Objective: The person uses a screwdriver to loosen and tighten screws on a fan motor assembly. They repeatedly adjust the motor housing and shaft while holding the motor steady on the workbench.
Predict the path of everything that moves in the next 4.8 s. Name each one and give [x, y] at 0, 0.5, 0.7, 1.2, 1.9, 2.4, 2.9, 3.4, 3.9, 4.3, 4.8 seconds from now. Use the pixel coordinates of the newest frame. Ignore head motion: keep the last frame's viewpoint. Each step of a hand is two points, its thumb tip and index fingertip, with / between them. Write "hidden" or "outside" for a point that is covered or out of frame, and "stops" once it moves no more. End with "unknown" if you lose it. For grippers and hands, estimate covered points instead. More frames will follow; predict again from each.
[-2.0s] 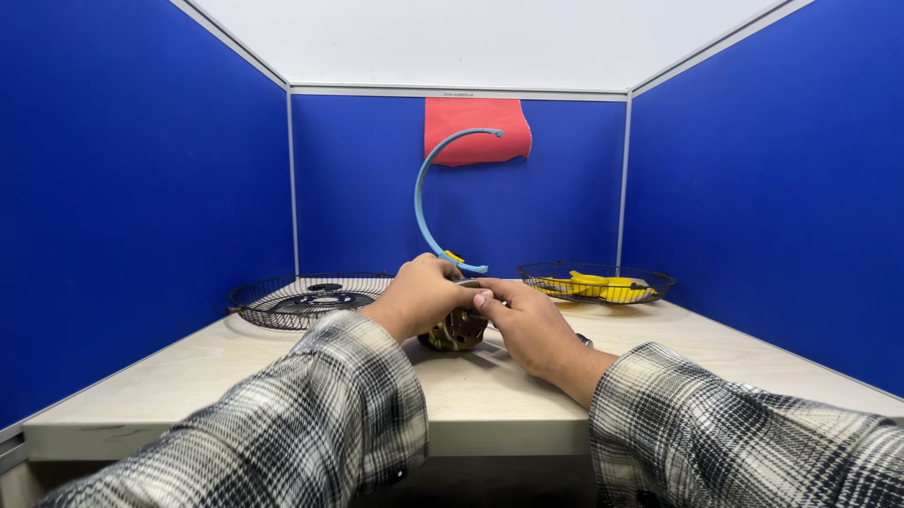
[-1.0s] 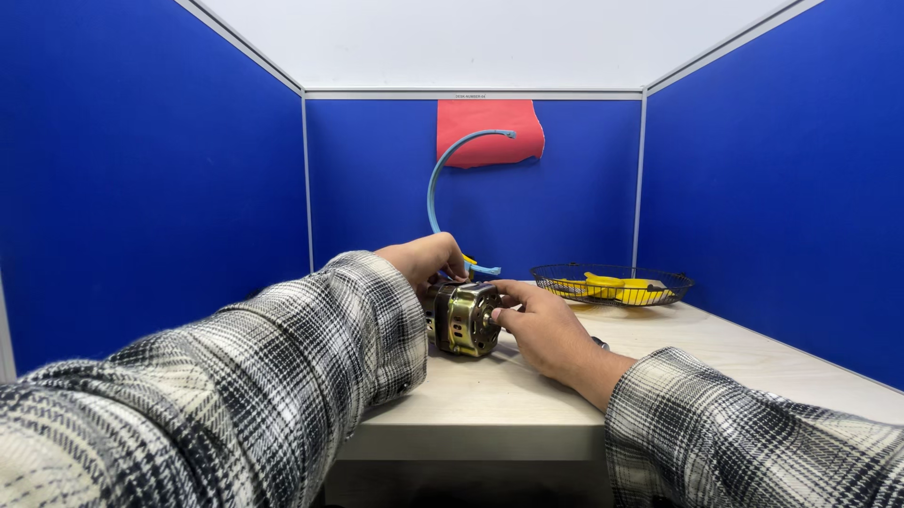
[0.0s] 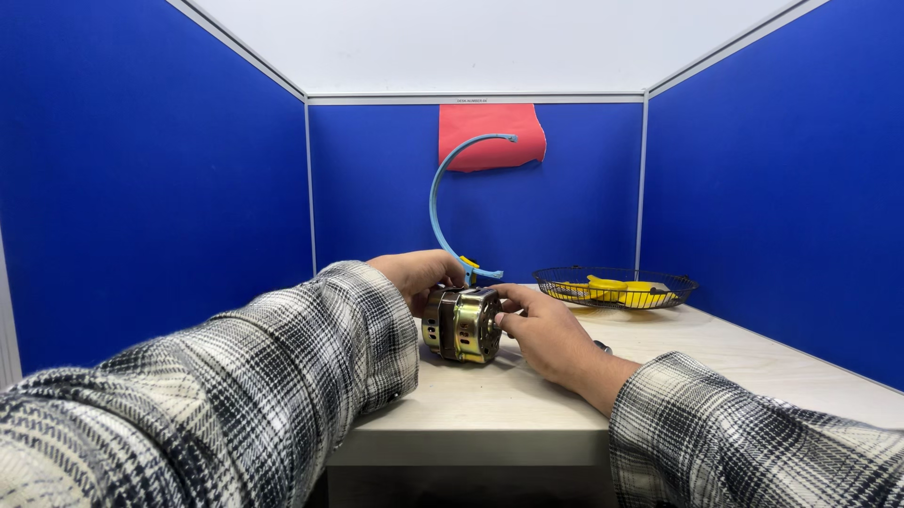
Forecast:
left hand: [458, 284]/[454, 294] [456, 282]/[457, 291] [458, 282]/[457, 294] [449, 282]/[446, 293] [451, 279]/[450, 288] [455, 283]/[457, 299] [456, 283]/[452, 301] [467, 286]/[465, 288] [473, 285]/[459, 290] [460, 286]/[455, 295] [483, 283]/[470, 293]

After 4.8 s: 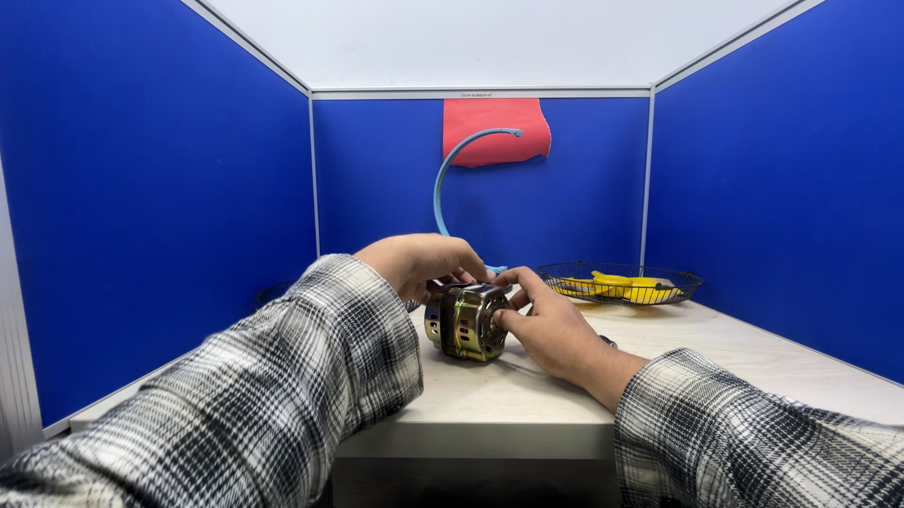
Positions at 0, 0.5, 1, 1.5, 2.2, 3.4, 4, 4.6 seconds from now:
brass-colored fan motor: [466, 322] [472, 323] [468, 314] [449, 295] [433, 298] stops
small silver bolt: hidden hidden [518, 299] hidden hidden [535, 310] [535, 305] [528, 310]
left hand: [486, 277]/[473, 287] [502, 299]/[497, 301] [490, 292]/[483, 293] [467, 273]/[474, 268] [490, 303]/[449, 298] [526, 298]/[528, 295] [517, 298]/[522, 290] [520, 303]/[524, 293]
right hand: [497, 315]/[498, 286] [500, 318]/[499, 288] [525, 299]/[528, 297] [534, 327]/[521, 325] [520, 328]/[517, 329] [541, 311]/[540, 313] [544, 302]/[544, 303] [533, 312]/[535, 318]

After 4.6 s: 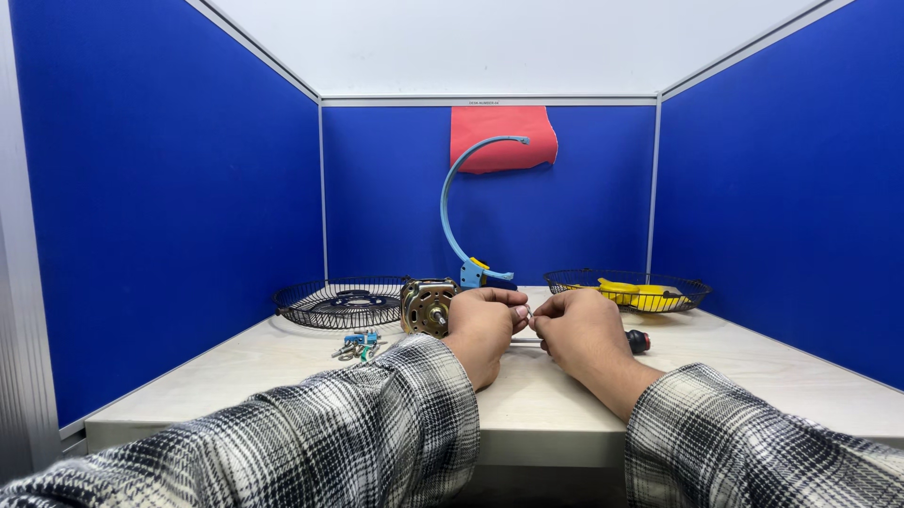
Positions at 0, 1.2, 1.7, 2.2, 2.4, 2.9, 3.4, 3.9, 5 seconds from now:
small silver bolt: [530, 317] [532, 310] [535, 305] [539, 302] [535, 304] [537, 306] [535, 304] [537, 303] [393, 355]
left hand: [521, 311]/[525, 300] [517, 306]/[503, 289] [526, 300]/[513, 293] [520, 306]/[515, 292] [520, 303]/[517, 293] [528, 307]/[520, 300] [523, 302]/[519, 295] [534, 291]/[529, 301] [426, 302]/[400, 269]
right hand: [534, 320]/[536, 326] [535, 314]/[536, 323] [541, 311]/[538, 320] [538, 309]/[539, 317] [539, 311]/[538, 320] [540, 313]/[539, 323] [540, 311]/[537, 319] [532, 300]/[534, 313] [524, 328]/[530, 341]

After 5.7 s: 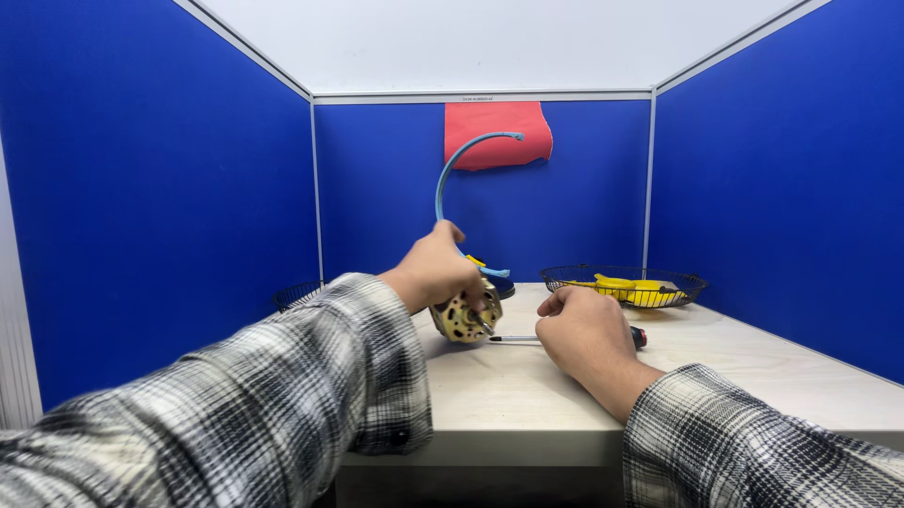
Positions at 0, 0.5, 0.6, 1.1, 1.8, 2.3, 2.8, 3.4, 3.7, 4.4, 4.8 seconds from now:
red and black screwdriver: [551, 339] [557, 331] [564, 327] [538, 285] [548, 323] [551, 321] [551, 318] [551, 318] [552, 322] [547, 324] [552, 318]
left hand: [477, 303]/[454, 243] [500, 313]/[458, 280] [498, 316]/[461, 297] [500, 312]/[453, 301] [495, 307]/[458, 270] [489, 304]/[450, 276] [493, 309]/[455, 276] [494, 313]/[458, 278] [490, 316]/[458, 274] stops
right hand: [551, 325]/[544, 318] [579, 337]/[584, 340] [585, 331]/[591, 335] [542, 310]/[551, 301] [552, 308]/[546, 341] [550, 303]/[539, 338] [549, 298]/[543, 332] [552, 300]/[547, 334] [548, 307]/[544, 338] [534, 318]/[540, 343] [574, 315]/[556, 305]

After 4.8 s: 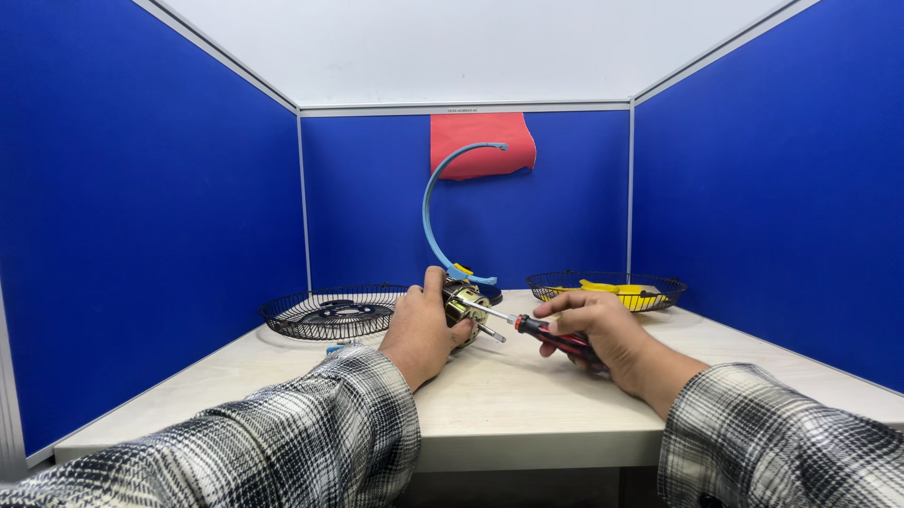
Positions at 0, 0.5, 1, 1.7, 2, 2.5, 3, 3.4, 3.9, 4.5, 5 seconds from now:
right hand: [557, 326]/[539, 316] [551, 333]/[556, 306] [546, 327]/[541, 321] [571, 296]/[563, 313] [550, 316]/[548, 320] [572, 292]/[555, 321] [576, 290]/[561, 321] [573, 283]/[568, 315] [562, 298]/[565, 314] [542, 311]/[548, 306] [538, 318]/[551, 302]

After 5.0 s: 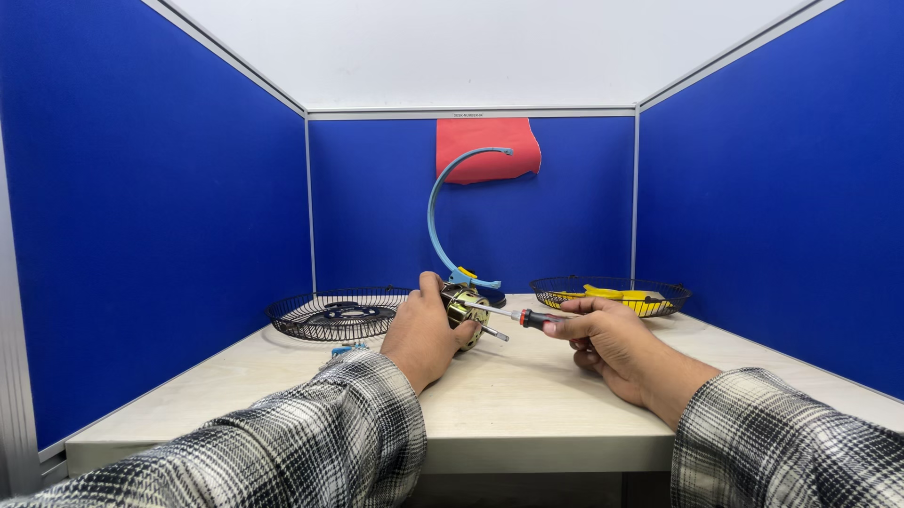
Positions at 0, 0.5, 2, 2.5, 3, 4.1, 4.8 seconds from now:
right hand: [543, 321]/[556, 306] [557, 305]/[589, 301] [546, 324]/[554, 308] [542, 320]/[552, 312] [543, 326]/[544, 336] [530, 350]/[534, 333] [528, 351]/[534, 334]

